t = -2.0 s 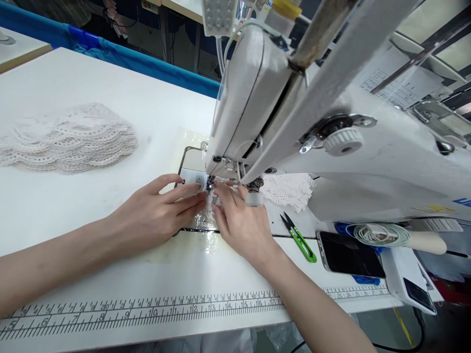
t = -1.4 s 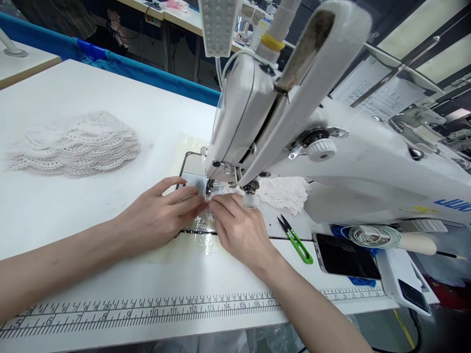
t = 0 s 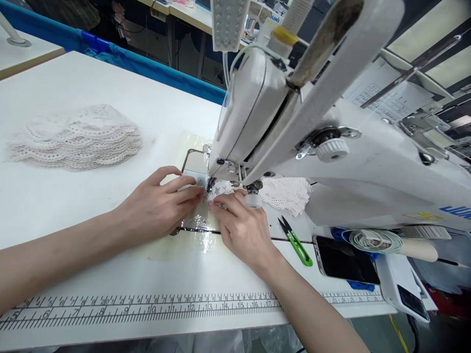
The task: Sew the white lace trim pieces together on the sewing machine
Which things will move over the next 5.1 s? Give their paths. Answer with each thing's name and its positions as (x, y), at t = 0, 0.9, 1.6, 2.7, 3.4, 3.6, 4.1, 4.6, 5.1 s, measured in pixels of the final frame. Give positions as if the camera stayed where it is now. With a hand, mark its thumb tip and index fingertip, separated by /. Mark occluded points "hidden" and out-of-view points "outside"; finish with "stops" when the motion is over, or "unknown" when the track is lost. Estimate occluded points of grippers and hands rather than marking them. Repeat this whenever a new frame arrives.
white lace trim piece: (219, 191) (218, 186) (214, 185) (132, 255) (53, 111) (85, 120) (83, 128) (89, 133) (108, 141)
left hand: (191, 200)/(200, 204) (197, 194)/(205, 187) (196, 193)/(204, 186) unknown
right hand: (224, 206)/(210, 205) (226, 204)/(209, 197) (224, 198)/(219, 187) (145, 219)/(125, 227) (90, 124)/(103, 95) (115, 128)/(119, 109) (155, 169)/(148, 143) (159, 189)/(148, 185) (159, 205)/(138, 202)

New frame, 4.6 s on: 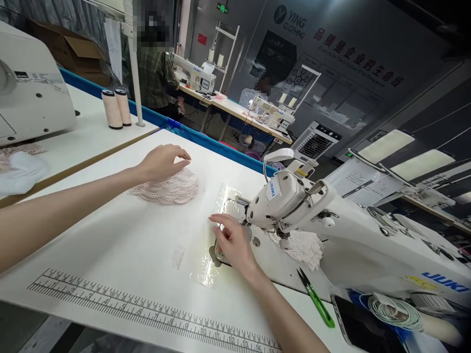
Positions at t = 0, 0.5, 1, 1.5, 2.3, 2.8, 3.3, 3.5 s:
white lace trim piece: (175, 181) (186, 188) (179, 171) (178, 167) (192, 186) (217, 190) stops
left hand: (190, 163)/(188, 164) (189, 179)/(183, 186) (186, 158)/(183, 163) (181, 154)/(178, 159) (193, 190)/(197, 177) unknown
right hand: (215, 226)/(207, 222) (214, 239)/(201, 234) (215, 239)/(202, 234) (215, 239)/(202, 235) (214, 240)/(201, 236) (283, 250)/(271, 250) (283, 240)/(280, 241) (284, 239)/(279, 243)

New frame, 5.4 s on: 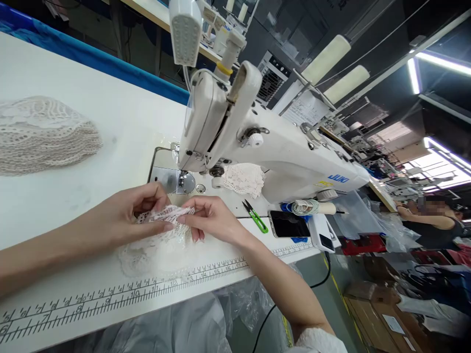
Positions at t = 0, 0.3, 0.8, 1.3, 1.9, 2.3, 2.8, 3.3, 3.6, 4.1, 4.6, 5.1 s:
white lace trim piece: (158, 238) (154, 232) (165, 226) (166, 227) (159, 236) (166, 246) (173, 253) (178, 219) (181, 213) (184, 206) (185, 207) (188, 203)
left hand: (173, 212)/(160, 212) (173, 208)/(162, 206) (158, 203)/(152, 215) (159, 205)/(152, 217) (160, 212)/(182, 206) (156, 221)/(182, 215) (174, 220)/(159, 237) (171, 208)/(178, 209) (177, 208)/(186, 200) (179, 204)/(184, 193) (181, 206)/(183, 192) (178, 201)/(185, 190)
right hand: (170, 221)/(180, 218) (166, 213)/(176, 210) (182, 208)/(176, 205) (182, 210)/(172, 209) (179, 226)/(176, 239) (177, 240)/(178, 252) (179, 222)/(182, 229) (182, 192)/(181, 198) (190, 197)/(185, 192) (189, 193)/(188, 184) (190, 192)/(189, 184) (191, 190)/(189, 180)

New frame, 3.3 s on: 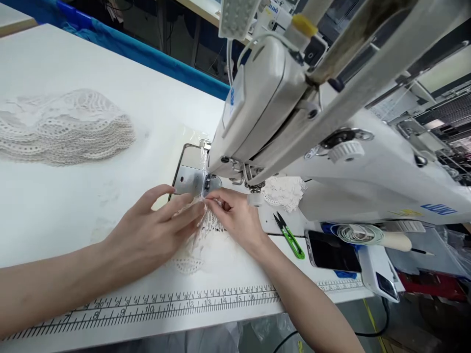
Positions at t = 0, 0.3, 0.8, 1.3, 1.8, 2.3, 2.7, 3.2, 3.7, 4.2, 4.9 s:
white lace trim piece: (200, 233) (203, 228) (207, 220) (209, 220) (212, 213) (206, 204) (210, 205) (214, 197) (208, 209) (209, 203) (209, 198)
left hand: (193, 217)/(200, 217) (200, 218)/(210, 208) (203, 214)/(208, 199) (204, 216)/(207, 198) (202, 209)/(209, 196) (187, 222)/(185, 229) (199, 209)/(202, 202) (211, 199)/(173, 212) (191, 220)/(208, 216) (195, 217)/(209, 210) (197, 199)/(209, 195)
right hand: (207, 197)/(204, 202) (214, 205)/(210, 197) (214, 199)/(213, 188) (215, 198)/(214, 187) (216, 195)/(215, 183) (220, 227)/(219, 234) (216, 214)/(215, 208) (221, 202)/(213, 200) (224, 221)/(210, 225) (225, 216)/(209, 218) (218, 201)/(209, 195)

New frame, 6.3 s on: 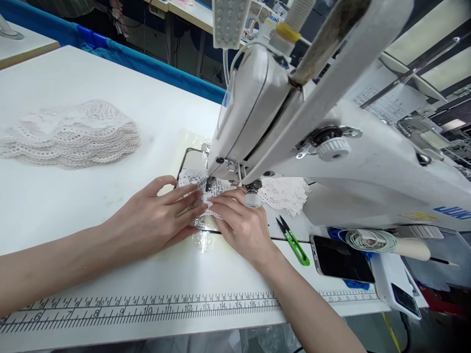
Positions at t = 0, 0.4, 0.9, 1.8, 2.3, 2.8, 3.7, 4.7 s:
white lace trim piece: (208, 197) (207, 190) (206, 186) (199, 169) (199, 168) (200, 167) (199, 215) (205, 216)
left hand: (198, 219)/(208, 205) (200, 210)/(211, 198) (196, 212)/(210, 200) (200, 202)/(205, 193) (201, 203)/(205, 191) (199, 201)/(207, 191) (196, 202)/(205, 199) (199, 210)/(209, 201)
right hand: (217, 208)/(207, 209) (218, 199)/(208, 198) (211, 209)/(208, 200) (212, 200)/(212, 189) (213, 199)/(212, 188) (212, 199)/(211, 188) (216, 207)/(207, 206) (214, 204)/(211, 195)

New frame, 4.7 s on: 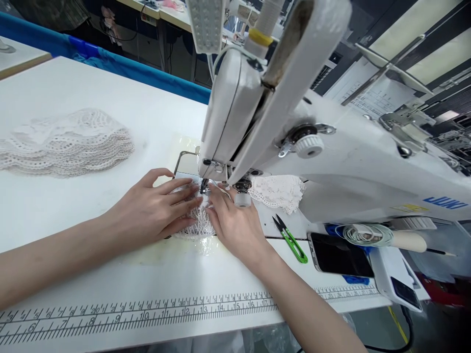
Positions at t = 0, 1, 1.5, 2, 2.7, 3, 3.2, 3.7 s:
white lace trim piece: (200, 218) (199, 207) (198, 205) (198, 198) (198, 188) (194, 184) (195, 182) (192, 175)
left hand: (194, 212)/(204, 203) (186, 218)/(201, 210) (186, 222)/(202, 214) (185, 211)/(201, 203) (186, 204)/(199, 199) (191, 215)/(199, 206) (191, 216)/(199, 207) (191, 209)/(199, 197)
right hand: (210, 205)/(207, 197) (215, 214)/(204, 215) (210, 219)/(201, 219) (209, 212)/(200, 211) (210, 209)/(201, 206) (211, 209)/(204, 205) (209, 210)/(202, 206) (205, 208)/(203, 199)

